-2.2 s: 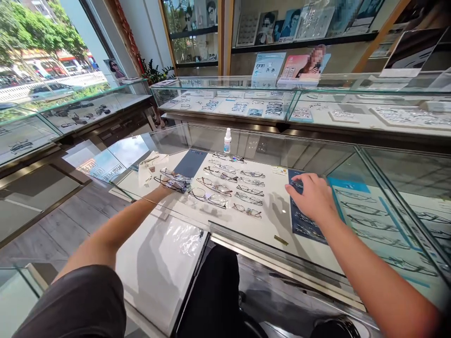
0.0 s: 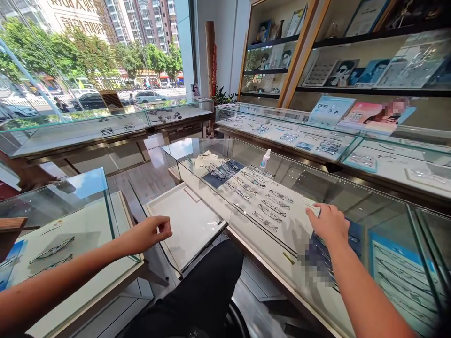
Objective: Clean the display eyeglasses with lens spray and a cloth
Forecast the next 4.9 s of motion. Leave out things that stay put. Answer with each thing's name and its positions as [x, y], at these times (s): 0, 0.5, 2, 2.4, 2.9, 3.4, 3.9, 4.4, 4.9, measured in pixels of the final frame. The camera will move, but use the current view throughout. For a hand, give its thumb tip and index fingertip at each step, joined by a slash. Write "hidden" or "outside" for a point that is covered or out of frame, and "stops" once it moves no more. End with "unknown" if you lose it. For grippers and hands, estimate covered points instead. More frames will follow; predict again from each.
thin dark-rimmed eyeglasses: [238, 192] [238, 192] [238, 192] [238, 192] [238, 192] [238, 192] [248, 188] [305, 179] [308, 187]
white display case drawer: [186, 222] [183, 222] [202, 193] [199, 191] hidden hidden hidden hidden hidden
left hand: [175, 233]/[163, 236] [167, 240]/[163, 232] [208, 201]/[210, 197] [210, 195]/[215, 194] [222, 199]/[217, 199] [237, 192]/[234, 188] [244, 187]/[242, 182] [315, 176]/[303, 178] [314, 185]/[305, 187]
right hand: [309, 207]/[313, 206] [311, 207]/[315, 207] [313, 210]/[317, 209] [310, 210]/[314, 208] [307, 207]/[309, 204] [308, 209]/[309, 206] [313, 208]/[311, 208] [317, 181]/[311, 184] [314, 183]/[308, 188]

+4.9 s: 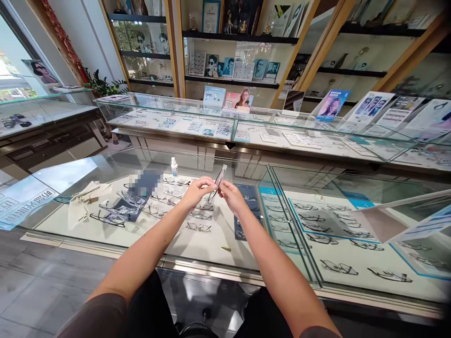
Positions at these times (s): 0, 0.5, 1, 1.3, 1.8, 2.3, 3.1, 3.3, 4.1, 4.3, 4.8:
thin dark-rimmed eyeglasses: [216, 186] [214, 185] [215, 183] [213, 182] [204, 173] [198, 170] [209, 174] [212, 175] [215, 181] [216, 180] [220, 181]
clear plastic sleeve with white tag: [223, 171] [220, 169] [218, 169] [218, 169] [229, 174] [232, 181] hidden hidden hidden hidden hidden
left hand: [218, 187]/[214, 189] [217, 185]/[213, 184] [216, 183]/[214, 183] [215, 180]/[212, 182] [207, 173]/[203, 175] [202, 170]/[198, 172] [212, 179]/[211, 179] [215, 182]/[214, 182] [216, 184]/[216, 183] [212, 179]/[213, 178] [189, 170]/[180, 163]
right hand: [218, 183]/[217, 186] [214, 187]/[216, 188] [214, 186]/[217, 189] [216, 185]/[218, 188] [225, 178]/[226, 184] [224, 178]/[228, 188] [219, 187]/[220, 173] [229, 182]/[234, 167] [211, 190]/[210, 183] [213, 189]/[211, 182] [216, 187]/[213, 180]

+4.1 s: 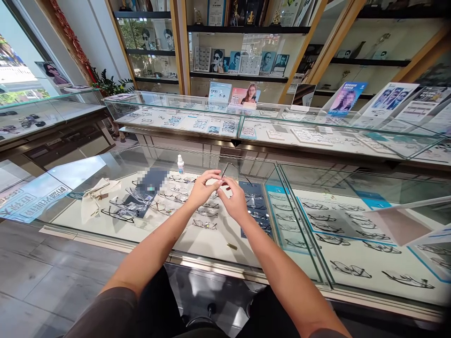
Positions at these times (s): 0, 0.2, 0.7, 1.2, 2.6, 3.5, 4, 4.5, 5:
thin dark-rimmed eyeglasses: [221, 178] [222, 178] [226, 179] [229, 178] [233, 179] [217, 187] [217, 187] [217, 188] [227, 180]
small white lens spray bottle: [180, 164] [180, 164] [180, 164] [180, 163] [212, 178] [202, 183] [203, 183] [203, 183] [211, 190]
left hand: [222, 181]/[222, 181] [218, 177]/[219, 175] [195, 168]/[186, 161] [195, 168]/[188, 159] [211, 167]/[215, 166] [211, 172]/[202, 189] [211, 174]/[202, 189] [212, 174]/[202, 189] [222, 183]/[211, 196]
right hand: [218, 187]/[217, 180] [219, 187]/[217, 179] [223, 185]/[219, 177] [224, 183]/[221, 177] [229, 180]/[224, 184] [216, 190]/[212, 197] [215, 192]/[210, 198] [215, 192]/[210, 198] [227, 180]/[221, 184]

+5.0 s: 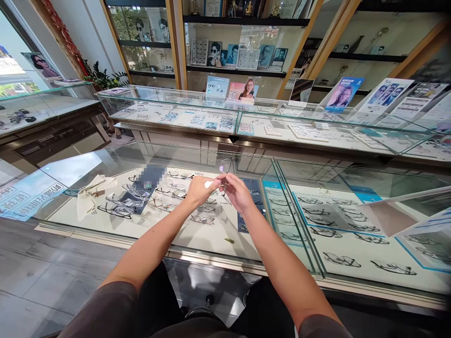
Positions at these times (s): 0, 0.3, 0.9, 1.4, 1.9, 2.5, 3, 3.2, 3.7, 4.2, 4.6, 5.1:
thin dark-rimmed eyeglasses: [224, 176] [224, 175] [227, 176] [224, 175] [224, 175] [226, 174] [227, 173] [230, 172] [243, 167] [237, 169] stops
small white lens spray bottle: [208, 185] [207, 185] [184, 147] [180, 158] stops
cream cleaning cloth: [94, 194] [94, 194] [94, 194] [94, 194] [94, 194] [84, 194] [65, 155] [114, 141] [230, 181] [226, 186] stops
left hand: [219, 179]/[209, 192] [220, 179]/[213, 193] [187, 152]/[186, 150] [185, 164]/[181, 160] [148, 154]/[142, 147] [98, 187]/[95, 188] [70, 139]/[72, 146] [126, 137]/[126, 148] [230, 169]/[225, 173] [229, 175]/[224, 179] [231, 174]/[227, 179] [236, 181]/[234, 178]
right hand: [224, 176]/[219, 179] [224, 176]/[218, 179] [229, 173]/[223, 174] [226, 173]/[221, 175] [227, 174]/[222, 175] [227, 174]/[222, 175] [230, 172]/[224, 174] [233, 171]/[227, 172] [246, 167]/[239, 169] [237, 169]/[231, 172] [239, 169]/[232, 172] [237, 172]/[230, 175]

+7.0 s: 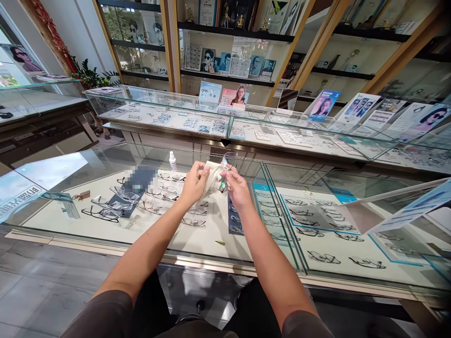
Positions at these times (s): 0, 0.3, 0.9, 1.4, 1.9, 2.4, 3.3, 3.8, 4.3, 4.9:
thin dark-rimmed eyeglasses: hidden [224, 175] [231, 168] [226, 171] [219, 180] [222, 175] [229, 171] stops
cream cleaning cloth: [212, 178] [210, 180] [205, 176] [205, 176] [208, 180] [205, 178] [217, 187] stops
left hand: [208, 167]/[205, 172] [207, 166]/[204, 171] [198, 160]/[197, 166] [197, 158]/[197, 166] [201, 160]/[201, 169] [198, 159]/[198, 167] [219, 177]/[214, 181] [222, 178]/[217, 181] [229, 185]/[220, 191] [229, 192]/[228, 188]

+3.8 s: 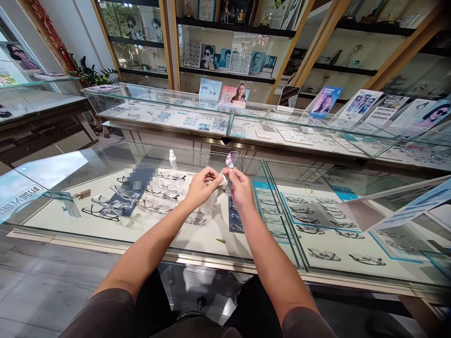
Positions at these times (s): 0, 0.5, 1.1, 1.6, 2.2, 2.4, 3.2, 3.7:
thin dark-rimmed eyeglasses: [228, 169] [227, 170] [226, 169] [224, 170] [223, 170] [224, 167] [219, 149] [222, 142]
cream cleaning cloth: [219, 186] [220, 187] [219, 188] [209, 197] [212, 196] [214, 200] [208, 169] [210, 157]
left hand: [223, 176]/[217, 180] [229, 183]/[220, 189] [230, 190]/[228, 187] [226, 176]/[223, 186] [225, 176]/[224, 182] [221, 170]/[224, 180] [220, 129]/[220, 142] [228, 141]/[220, 141]
right hand: [229, 170]/[223, 173] [228, 171]/[221, 175] [228, 172]/[224, 176] [223, 173]/[224, 179] [222, 172]/[223, 178] [224, 170]/[225, 175] [218, 151]/[217, 159] [220, 146]/[218, 154]

